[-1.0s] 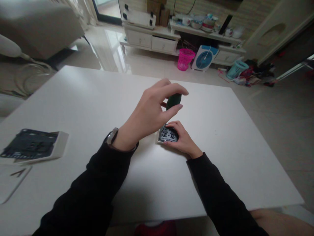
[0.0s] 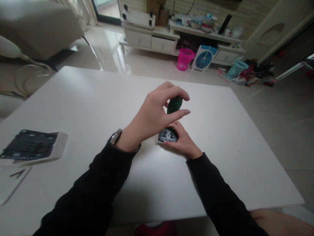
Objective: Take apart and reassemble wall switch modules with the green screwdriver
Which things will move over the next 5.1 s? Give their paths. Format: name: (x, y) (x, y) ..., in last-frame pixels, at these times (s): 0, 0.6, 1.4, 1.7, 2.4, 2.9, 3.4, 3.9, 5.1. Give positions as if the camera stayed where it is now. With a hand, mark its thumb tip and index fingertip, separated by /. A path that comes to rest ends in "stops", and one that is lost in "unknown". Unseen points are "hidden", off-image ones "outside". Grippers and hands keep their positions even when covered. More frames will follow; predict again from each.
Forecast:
left hand: (185, 108)/(189, 101) (180, 107)/(187, 98) (173, 105)/(188, 92) (182, 109)/(188, 96) (177, 108)/(187, 93) (176, 106)/(186, 91) (179, 108)/(188, 96) (182, 109)/(188, 104) (184, 112)/(190, 100)

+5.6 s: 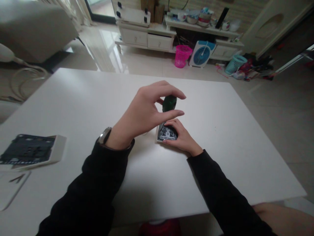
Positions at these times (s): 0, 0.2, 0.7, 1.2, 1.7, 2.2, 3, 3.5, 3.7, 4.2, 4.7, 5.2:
green screwdriver: (168, 108) (166, 107) (168, 109) (167, 109) (171, 107) (162, 93) (175, 119) (194, 207) hidden (119, 199) (204, 144) (206, 154)
left hand: (179, 110)/(186, 99) (179, 106)/(183, 91) (172, 108)/(185, 97) (171, 109)/(183, 95) (177, 111)/(185, 96) (172, 77)/(165, 56) (186, 99)/(183, 81) (203, 147)/(198, 121) (163, 177)/(158, 147) (142, 180)/(130, 155) (128, 153)/(133, 150) (139, 142)/(146, 132)

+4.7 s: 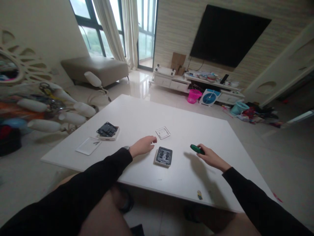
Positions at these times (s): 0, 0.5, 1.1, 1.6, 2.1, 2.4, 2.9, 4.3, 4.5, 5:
green screwdriver: (199, 150) (200, 160) (199, 161) (195, 161) (194, 160) (195, 159) (201, 163) stops
white switch rocker cover: (162, 134) (162, 134) (162, 134) (162, 138) (161, 138) (161, 137) (167, 148) (169, 156) (169, 157) (163, 151)
left hand: (153, 145)/(156, 144) (158, 142)/(163, 138) (160, 142)/(160, 142) (160, 142)/(162, 140) (161, 142)/(161, 143) (160, 139)/(162, 138) (167, 148)/(166, 143) (170, 164)/(173, 155) (168, 164)/(171, 155) (160, 157)/(164, 148)
right hand: (197, 154)/(196, 151) (203, 163)/(198, 162) (200, 165)/(198, 164) (197, 164)/(195, 163) (193, 163)/(192, 159) (190, 159)/(188, 154) (170, 158)/(169, 151) (166, 162)/(169, 154) (166, 163)/(169, 154) (167, 163)/(165, 154)

